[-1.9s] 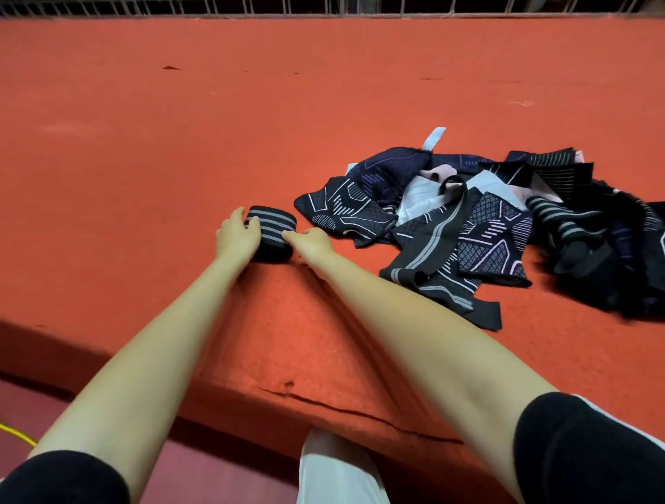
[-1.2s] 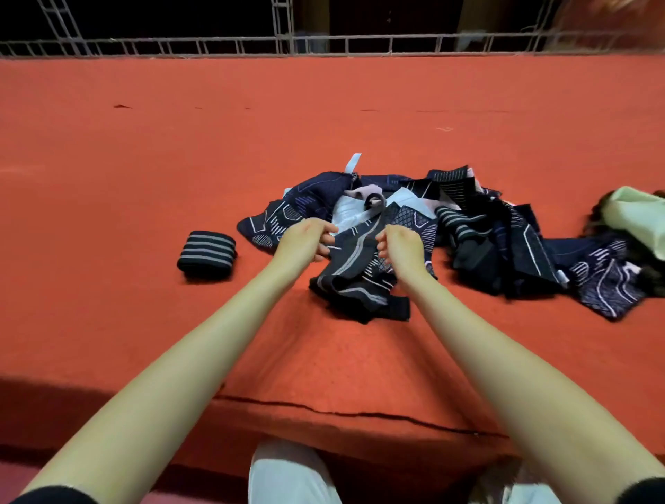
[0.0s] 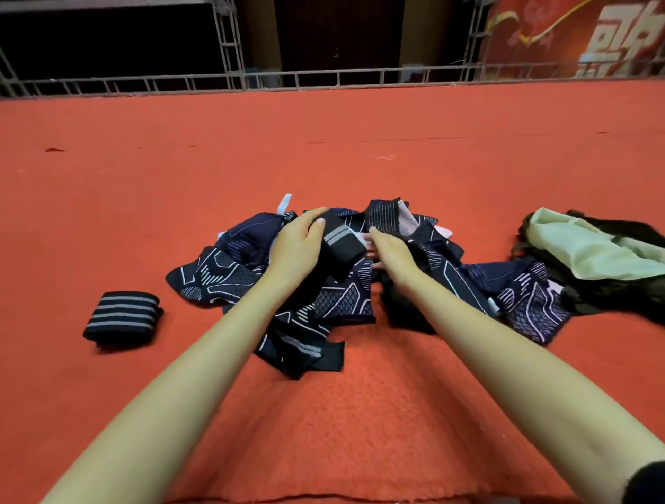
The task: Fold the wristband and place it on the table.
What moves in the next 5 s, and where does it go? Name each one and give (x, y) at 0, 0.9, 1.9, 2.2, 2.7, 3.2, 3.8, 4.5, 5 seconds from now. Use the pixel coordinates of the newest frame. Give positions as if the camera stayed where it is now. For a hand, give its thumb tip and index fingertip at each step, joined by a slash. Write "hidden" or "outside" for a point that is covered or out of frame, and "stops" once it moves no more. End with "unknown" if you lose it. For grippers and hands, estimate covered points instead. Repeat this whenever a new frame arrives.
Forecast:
black wristband with double grey centre stripe: (327, 255) (336, 409) (402, 369) (406, 376) (393, 406) (378, 405) (397, 407) (410, 403) (411, 406)
left hand: (319, 221)/(332, 224) (315, 410)/(311, 412) (374, 382)/(382, 376) (403, 413)/(388, 422) (323, 359)/(326, 352) (310, 353)/(310, 338) (303, 357)/(319, 357) (288, 324)/(279, 339) (283, 321)/(277, 321)
right hand: (369, 229)/(360, 244) (389, 381)/(403, 371) (506, 316)/(500, 318) (515, 369)/(508, 367) (463, 377)/(457, 354) (405, 394)/(412, 388) (333, 361)/(347, 374) (355, 361)/(364, 379) (365, 371)/(374, 389)

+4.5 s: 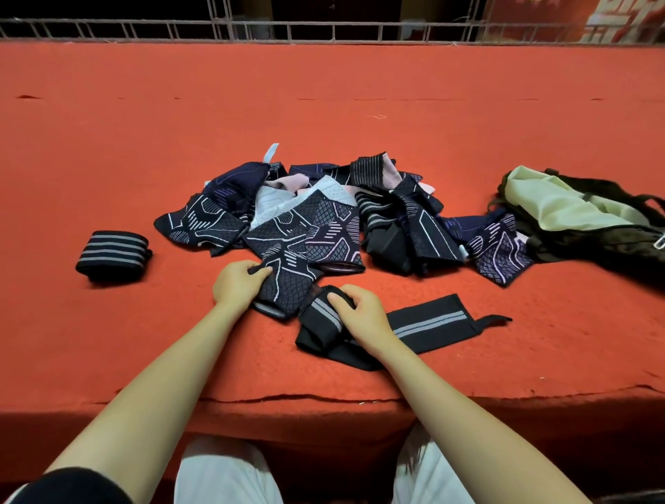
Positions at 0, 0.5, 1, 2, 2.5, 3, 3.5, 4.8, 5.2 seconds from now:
black wristband with double grey centre stripe: (379, 333) (380, 334) (380, 341) (370, 347) (330, 345) (332, 342) (326, 343) (352, 346) (365, 349)
black sleeve with white geometric pattern: (283, 273) (282, 273) (283, 273) (259, 266) stops
left hand: (270, 265)/(262, 278) (266, 262)/(261, 263) (267, 262)/(262, 263) (270, 301)/(270, 295) (177, 325)/(178, 311) (166, 340)/(161, 330) (169, 345)/(163, 333) (274, 341)/(266, 310) (265, 308)/(251, 296)
right hand: (331, 294)/(338, 310) (339, 303)/(347, 317) (347, 315)/(357, 331) (320, 304)/(320, 287) (354, 333)/(352, 313) (367, 328)/(375, 305) (434, 329)/(454, 313) (426, 341)/(447, 294) (297, 360)/(290, 344)

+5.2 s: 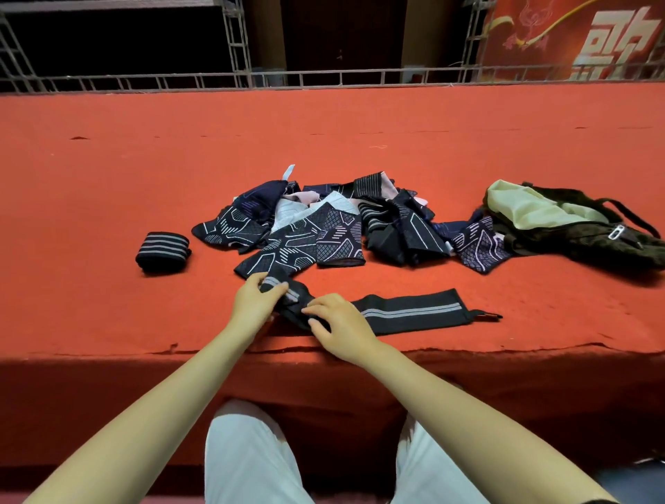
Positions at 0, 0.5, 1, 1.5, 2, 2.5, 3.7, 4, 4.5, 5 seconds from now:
black wristband with double grey centre stripe: (364, 314) (367, 316) (348, 319) (351, 316) (369, 317) (375, 318) (420, 313) (394, 305) (257, 274) (182, 242)
left hand: (285, 280)/(274, 274) (319, 305)/(323, 295) (318, 306)/(302, 291) (332, 286)/(331, 297) (350, 308)/(339, 293) (353, 297)/(360, 300) (416, 303)/(418, 299) (393, 288)/(395, 288) (236, 256)/(237, 260) (147, 223)/(149, 229)
right hand: (310, 320)/(304, 312) (346, 289)/(344, 316) (342, 308)/(341, 298) (345, 293)/(339, 298) (366, 303)/(384, 285) (383, 304)/(380, 302) (438, 301)/(439, 298) (404, 290)/(405, 291) (255, 254)/(260, 265) (175, 227)/(190, 235)

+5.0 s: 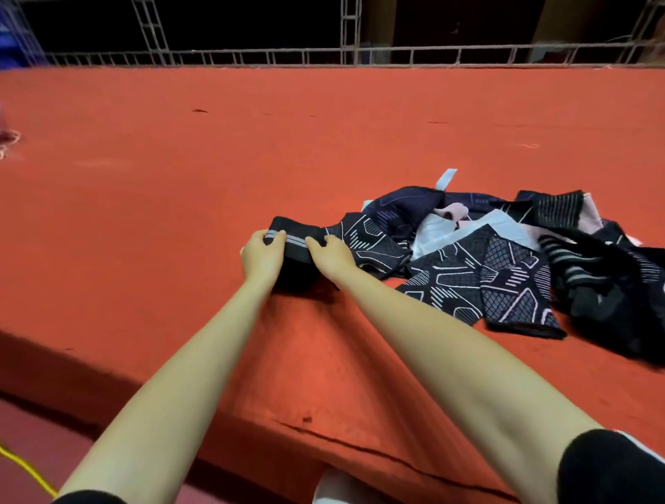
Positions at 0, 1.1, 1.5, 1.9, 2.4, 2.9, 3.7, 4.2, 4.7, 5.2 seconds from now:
black wristband with double grey centre stripe: (295, 242) (274, 256) (276, 249) stops
black wristband with four grey stripes: (575, 263) (575, 263) (575, 263) (575, 263) (584, 270) (587, 294) (470, 348) (488, 357) (488, 375) (476, 387)
black sleeve with white lines: (646, 291) (646, 291) (646, 291) (660, 287) (628, 254) outside outside stops
left hand: (280, 231)/(278, 235) (305, 228)/(287, 207) (489, 279)/(488, 258) (578, 297)/(572, 283) (591, 261)/(562, 246) (597, 255)/(589, 249) (454, 325)/(447, 318) (512, 348)/(487, 320) (532, 361)/(525, 342) (513, 379)/(510, 354)
right hand: (309, 238)/(320, 247) (350, 254)/(348, 255) (532, 306)/(519, 303) outside outside/(662, 280) outside (610, 310)/(609, 318) (642, 322)/(628, 329) (580, 331)/(594, 303) (524, 344)/(521, 333)

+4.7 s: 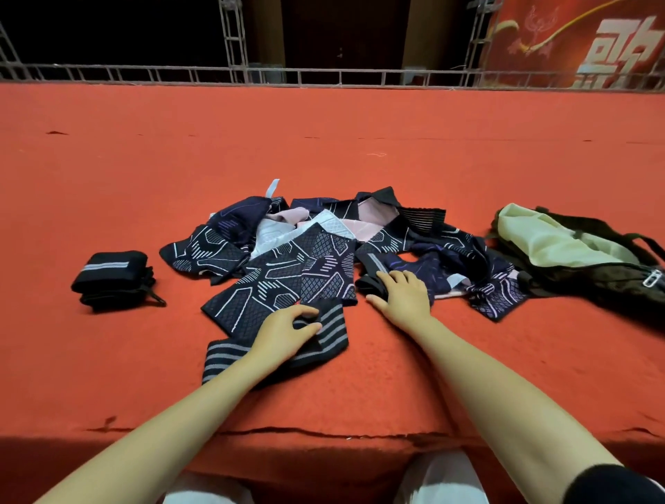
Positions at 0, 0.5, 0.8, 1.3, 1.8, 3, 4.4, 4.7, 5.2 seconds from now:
black wristband with four grey stripes: (291, 345) (279, 357) (285, 313) (296, 361) (294, 368) (306, 371) (294, 372) (340, 360) (346, 359)
left hand: (319, 325)/(318, 312) (295, 342)/(297, 324) (286, 300)/(294, 286) (331, 368)/(317, 366) (307, 378)/(303, 354) (312, 379)/(308, 334) (267, 384)/(279, 368) (318, 364)/(322, 352) (303, 349)/(305, 336)
right hand: (368, 297)/(380, 274) (314, 314)/(318, 306) (330, 281)/(331, 280) (343, 384)/(365, 368) (332, 371)/(349, 368) (378, 360)/(396, 331) (423, 360)/(429, 363) (490, 340)/(483, 336) (457, 344)/(454, 329)

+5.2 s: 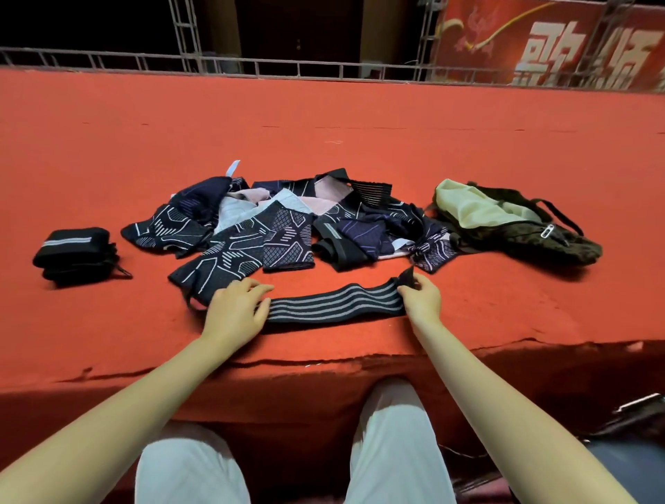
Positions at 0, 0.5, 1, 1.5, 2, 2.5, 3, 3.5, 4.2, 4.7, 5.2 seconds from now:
black wristband with four grey stripes: (306, 309) (267, 317) (263, 320) (271, 318) (267, 310) (268, 315) (272, 312) (239, 315) (240, 323) (189, 316) (187, 326)
left hand: (267, 300)/(269, 291) (267, 312)/(271, 301) (328, 310)/(335, 297) (325, 293)/(332, 295) (285, 293)/(288, 290) (282, 308)/(272, 286) (281, 304)/(275, 293) (238, 297)/(243, 315) (236, 317)/(237, 311) (153, 279)/(190, 303) (164, 313)/(155, 319)
right hand: (399, 289)/(397, 277) (351, 300)/(342, 285) (349, 294)/(351, 280) (366, 271)/(354, 275) (313, 303)/(308, 288) (307, 305)/(314, 288) (313, 287)/(299, 283) (264, 311)/(264, 300) (248, 316)/(264, 320) (205, 298)/(195, 314) (193, 319)/(210, 303)

